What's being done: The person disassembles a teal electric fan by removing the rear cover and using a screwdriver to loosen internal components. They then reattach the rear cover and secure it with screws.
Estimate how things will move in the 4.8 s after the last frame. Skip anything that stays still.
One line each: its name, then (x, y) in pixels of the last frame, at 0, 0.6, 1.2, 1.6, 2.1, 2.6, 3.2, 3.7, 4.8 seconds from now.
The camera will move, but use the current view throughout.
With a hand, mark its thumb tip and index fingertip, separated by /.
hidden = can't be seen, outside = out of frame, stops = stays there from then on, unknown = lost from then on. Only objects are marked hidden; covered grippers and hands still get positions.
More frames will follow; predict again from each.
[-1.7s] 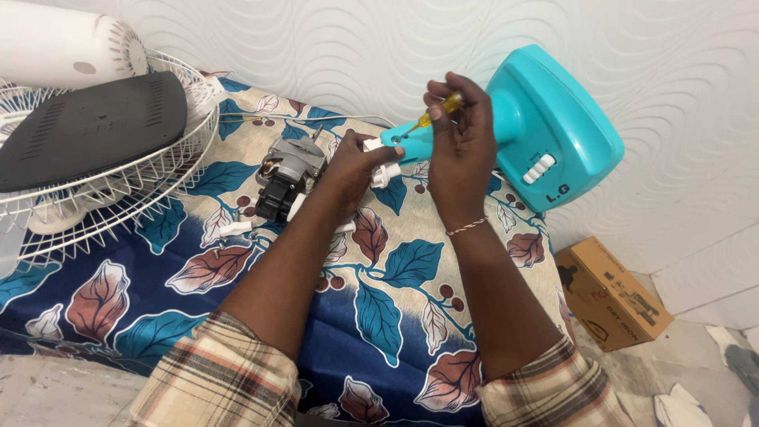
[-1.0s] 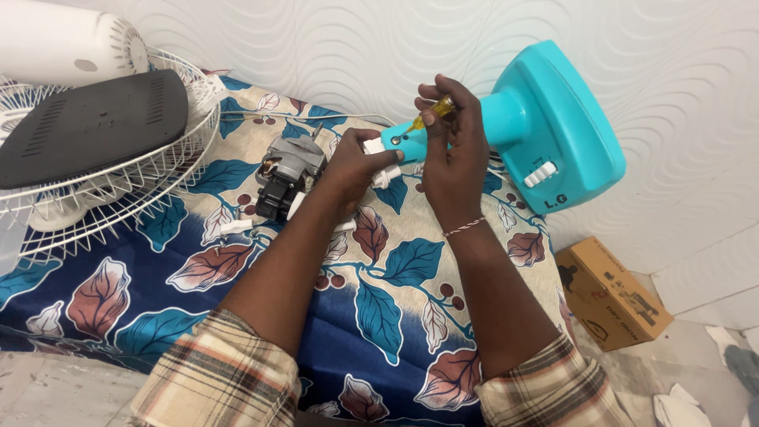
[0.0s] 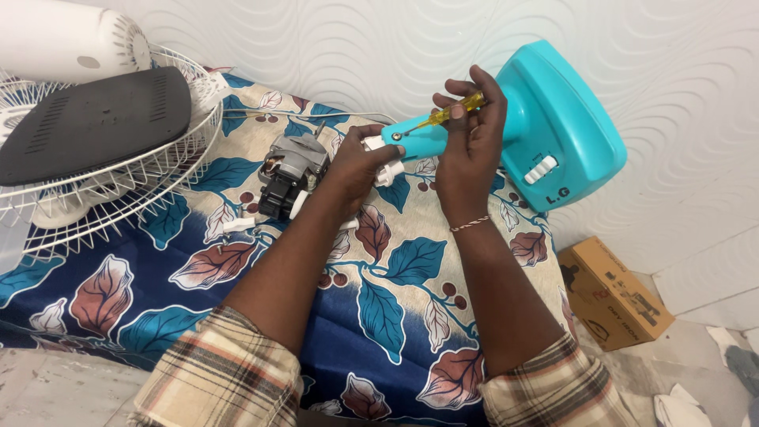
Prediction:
yellow screwdriver: (444, 115) (449, 126) (444, 123) (440, 127) (436, 140) (433, 136) (420, 139) (427, 135) (451, 99)
left hand: (401, 152)/(383, 129) (400, 151)/(384, 127) (394, 137)/(397, 126) (395, 138)/(396, 126) (395, 136)/(394, 127) (393, 136)/(394, 126) (391, 136)/(391, 121) (387, 135)/(388, 121) (393, 128)/(395, 119)
right hand: (455, 108)/(473, 71) (474, 114)/(485, 96) (462, 111)/(478, 97) (451, 112)/(467, 111) (434, 142)/(440, 138) (421, 140)/(431, 129) (409, 144)/(416, 129) (419, 142)/(425, 125) (431, 116)/(434, 99)

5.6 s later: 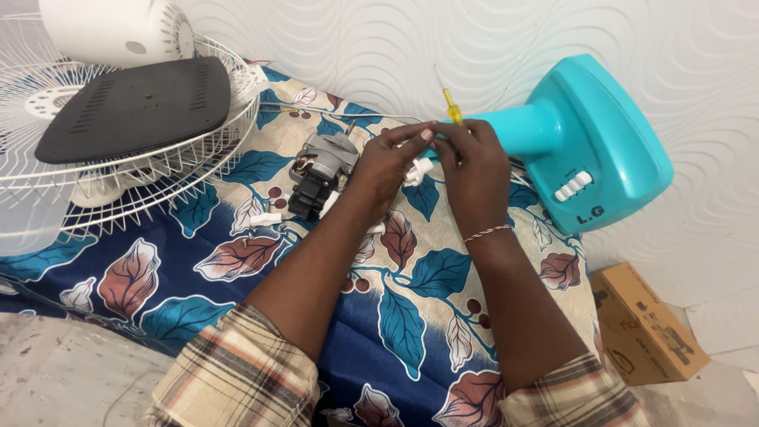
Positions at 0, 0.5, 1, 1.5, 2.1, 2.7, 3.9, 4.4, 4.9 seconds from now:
yellow screwdriver: (452, 107) (451, 107) (481, 103) (461, 154) (444, 156) (443, 159) (597, 100) (695, 144) (691, 151)
white plastic neck joint: (416, 170) (417, 170) (415, 162) (415, 148) (417, 145) (416, 146) (410, 137) (407, 129) (399, 128)
metal pivot bolt: hidden hidden (441, 124) (432, 164) (424, 201) (422, 200) hidden hidden hidden
left hand: (427, 134)/(434, 130) (429, 136)/(431, 114) (413, 120)/(419, 115) (404, 113)/(416, 113) (408, 119)/(411, 109) (406, 120)/(411, 108) (422, 132)/(402, 106) (431, 142)/(402, 107) (423, 137)/(382, 110)
right hand: (436, 140)/(437, 123) (435, 141)/(438, 125) (453, 125)/(460, 117) (459, 182)/(456, 182) (446, 184)/(425, 162) (430, 190)/(418, 182) (547, 131)/(531, 133) (609, 128)/(660, 110) (604, 129)/(640, 129)

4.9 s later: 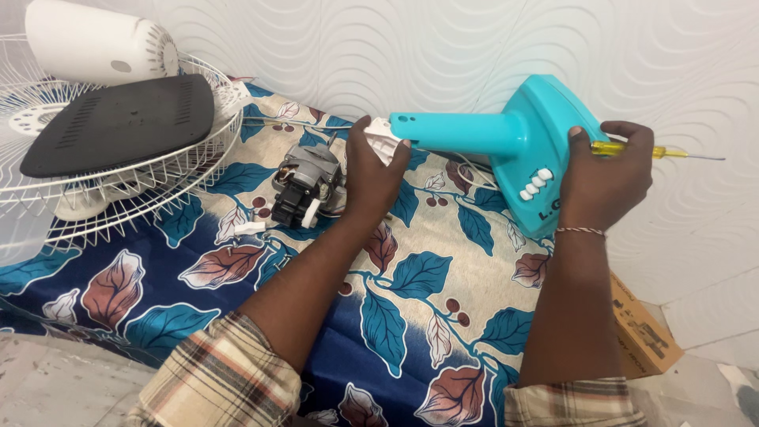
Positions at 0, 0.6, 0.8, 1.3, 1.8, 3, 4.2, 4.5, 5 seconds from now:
yellow screwdriver: (655, 152) (659, 156) (658, 158) (658, 154) (624, 137) (567, 134) (495, 155) (501, 156) (470, 275)
teal fan base: (528, 145) (531, 148) (533, 150) (533, 153) (522, 159) (467, 184) stops
white plastic neck joint: (382, 139) (397, 150) (381, 175) (258, 227) (241, 233) stops
left hand: (406, 147)/(366, 122) (414, 164)/(390, 109) (399, 191)/(379, 128) (280, 236)/(232, 189) (346, 245)/(330, 200) (424, 217)/(403, 193) (425, 219)/(403, 190) (420, 220)/(403, 190) (419, 216)/(398, 192)
right hand: (575, 134)/(607, 133) (579, 135)/(609, 133) (579, 132)/(613, 134) (574, 136)/(606, 132) (548, 137)/(574, 126) (616, 120)/(551, 114) (512, 161)/(481, 141) (515, 162)/(488, 149) (478, 289)/(462, 267)

